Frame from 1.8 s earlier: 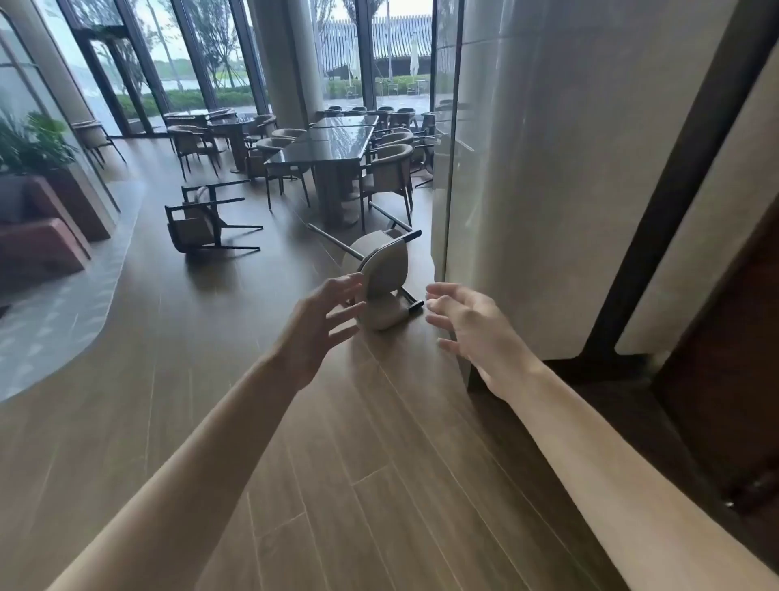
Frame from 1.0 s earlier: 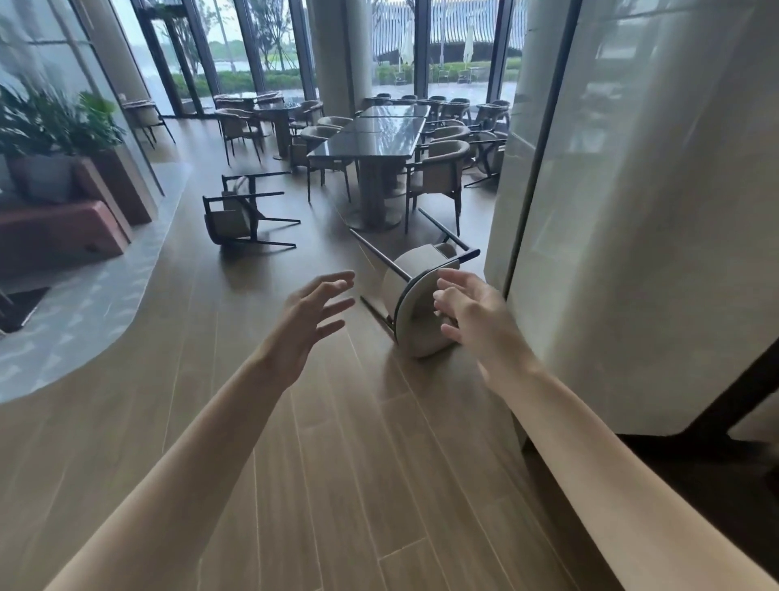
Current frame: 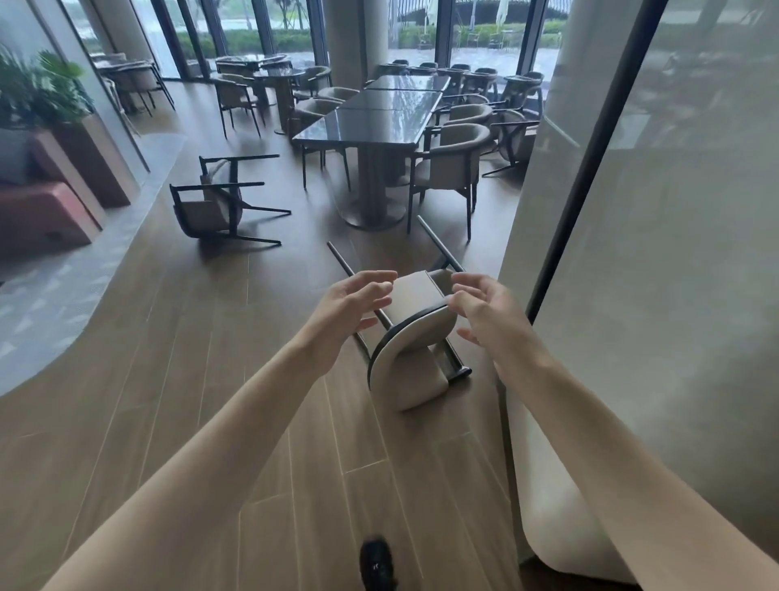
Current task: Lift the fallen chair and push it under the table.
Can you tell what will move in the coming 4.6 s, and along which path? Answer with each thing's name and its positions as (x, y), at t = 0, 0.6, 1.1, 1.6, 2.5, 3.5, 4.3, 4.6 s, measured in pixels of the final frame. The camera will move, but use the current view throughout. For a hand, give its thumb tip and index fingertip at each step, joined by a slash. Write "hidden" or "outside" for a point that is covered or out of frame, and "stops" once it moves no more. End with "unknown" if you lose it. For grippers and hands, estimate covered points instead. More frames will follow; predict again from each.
beige armchair with black legs: (411, 335) (411, 335) (411, 335) (411, 335) (413, 323) (413, 324) (404, 302) (394, 292)
left hand: (388, 283)/(402, 274) (427, 187)/(434, 183) (428, 191)/(429, 187) (429, 225)/(415, 214) (427, 318)/(418, 297) (419, 330)/(418, 317) (406, 276)/(403, 266) (390, 237)/(388, 231)
right hand: (449, 294)/(449, 274) (453, 187)/(456, 178) (439, 192)/(442, 184) (427, 231)/(431, 224) (430, 317)/(424, 303) (439, 316)/(430, 312) (421, 270)/(410, 263) (403, 235)/(391, 231)

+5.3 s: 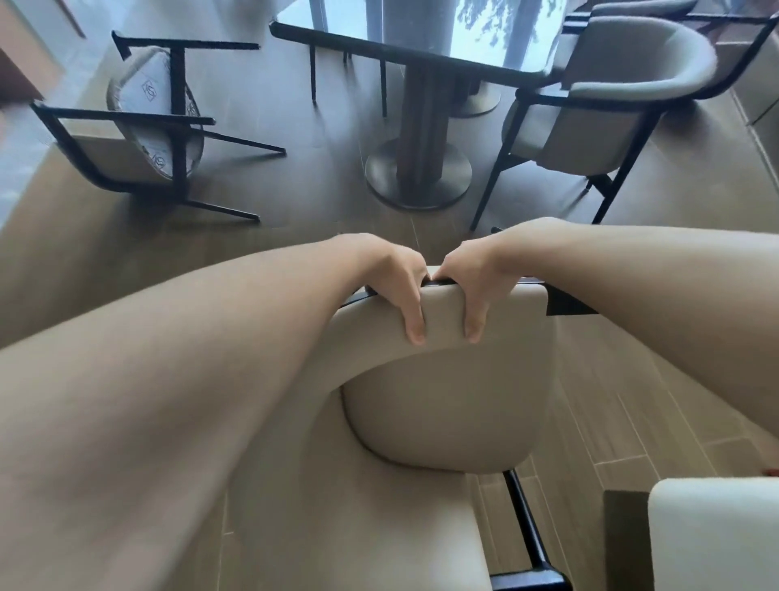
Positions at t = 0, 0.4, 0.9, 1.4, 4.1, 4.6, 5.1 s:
beige armchair with black legs: (408, 420) (424, 282) (417, 250) (412, 228) (419, 227) (405, 203) (384, 171)
left hand: (424, 335)/(422, 305) (427, 194)/(422, 169) (404, 166)/(405, 113) (405, 147)/(404, 106) (406, 134)/(405, 106) unknown
right hand: (468, 336)/(438, 301) (456, 201)/(441, 174) (448, 164)/(441, 119) (354, 159)/(386, 141) unknown

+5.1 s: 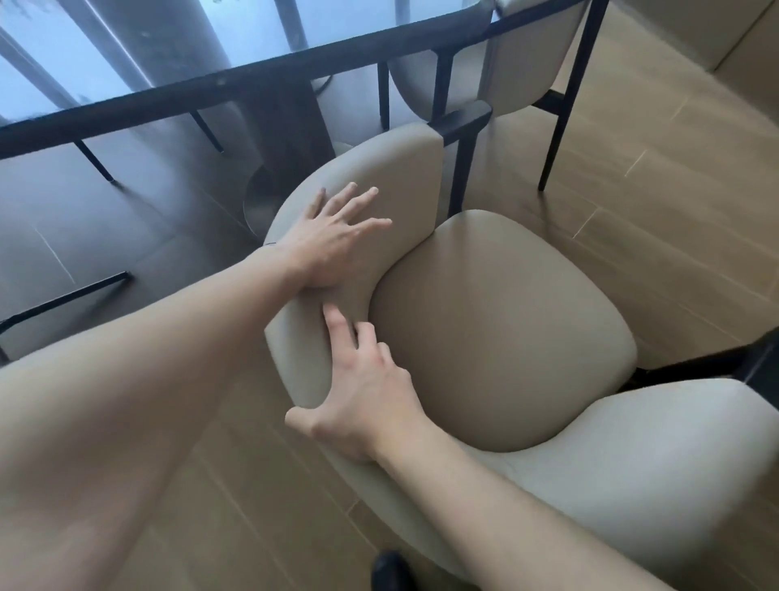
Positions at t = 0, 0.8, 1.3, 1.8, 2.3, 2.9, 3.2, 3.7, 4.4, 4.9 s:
beige armchair with black legs: (481, 347) (525, 366) (500, 327) (494, 327) (489, 328) (469, 335) (458, 334) (393, 298) (301, 283) (303, 277)
left hand: (352, 253)/(388, 217) (492, 240)/(517, 233) (544, 180)/(558, 176) (446, 184)/(442, 188) (420, 189)/(424, 133) (430, 176)/(407, 133) (390, 183)/(355, 154) (241, 214)/(189, 199) (130, 252)/(60, 263) (136, 232)/(74, 242)
right hand: (285, 395)/(318, 298) (593, 430)/(583, 417) (698, 388)/(739, 369) (679, 387)/(757, 384) (662, 380)/(754, 392) (670, 403)/outside (673, 375)/(772, 329) (561, 221)/(606, 140) (404, 162)/(417, 96) (401, 151)/(412, 106)

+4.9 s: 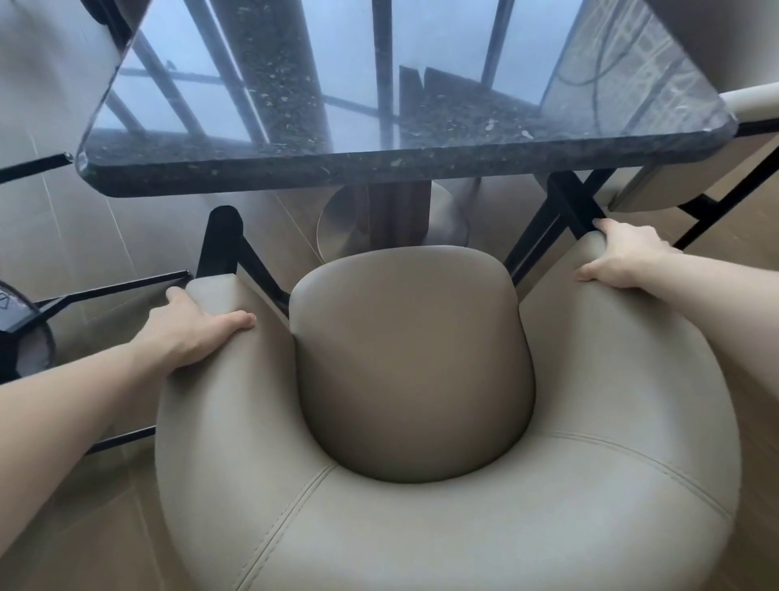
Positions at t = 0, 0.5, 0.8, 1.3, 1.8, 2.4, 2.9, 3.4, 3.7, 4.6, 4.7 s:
beige armchair with black legs: (416, 390) (427, 400) (427, 400) (424, 397) (422, 400) (421, 398) (420, 378) (418, 382) (421, 382) (419, 294) (419, 294)
left hand: (251, 313)/(177, 303) (278, 333)/(244, 273) (406, 529)/(386, 448) outside/(422, 533) outside/(420, 543) outside/(412, 530) outside/(402, 489) outside/(396, 493) outside/(378, 516) unknown
right hand: (576, 276)/(596, 221) (554, 308)/(562, 268) (487, 443)/(492, 382) outside/(474, 529) outside/(477, 536) outside/(469, 528) outside/(462, 507) outside/(459, 510) outside/(453, 501) unknown

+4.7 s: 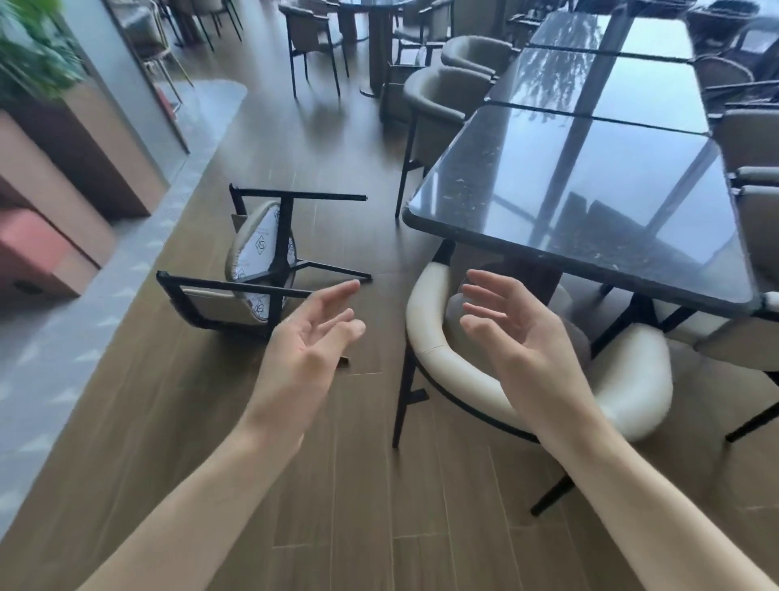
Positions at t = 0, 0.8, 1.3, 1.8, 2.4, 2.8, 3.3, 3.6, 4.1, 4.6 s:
left hand: (361, 324)/(367, 279) outside outside outside outside outside outside outside/(1, 61) (67, 66)/(84, 73) (101, 76)/(109, 84)
right hand: (466, 318)/(462, 274) outside outside outside outside outside outside (8, 75)/(17, 70) (78, 87)/(84, 82) (96, 94)/(106, 91)

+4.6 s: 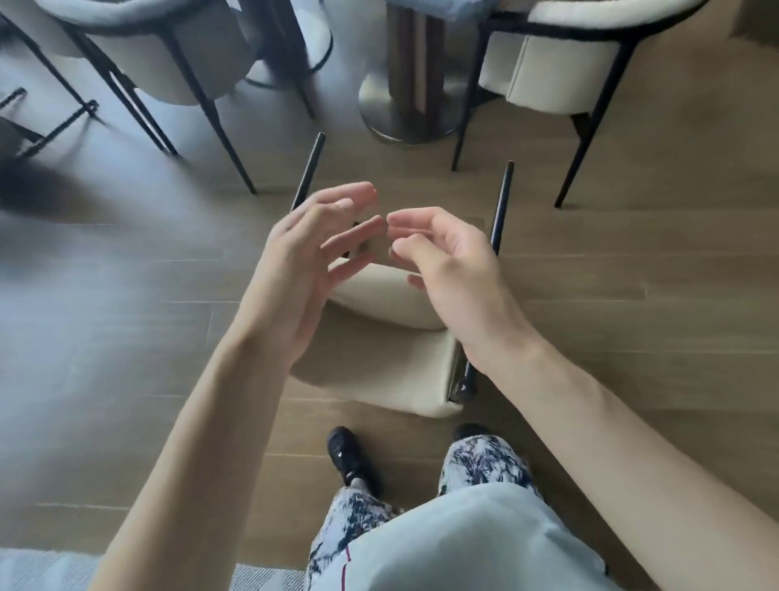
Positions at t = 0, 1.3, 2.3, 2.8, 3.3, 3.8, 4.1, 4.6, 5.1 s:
beige armchair with black legs: (387, 323) (387, 323) (387, 323) (384, 355) (384, 347) (377, 331) (377, 311) (390, 264) (391, 229)
left hand: (345, 211)/(375, 195) (203, 353)/(253, 335) (317, 391)/(339, 397) (328, 384)/(334, 389) (329, 377)/(334, 379) (307, 383)/(307, 393) (299, 362)/(297, 376) (294, 324)/(293, 343) (350, 344)/(343, 298)
right hand: (401, 240)/(383, 220) (301, 400)/(295, 380) (375, 405)/(371, 409) (395, 397)/(397, 404) (405, 397)/(405, 398) (396, 410)/(392, 421) (392, 389)/(395, 413) (392, 345)/(412, 376) (399, 308)/(416, 346)

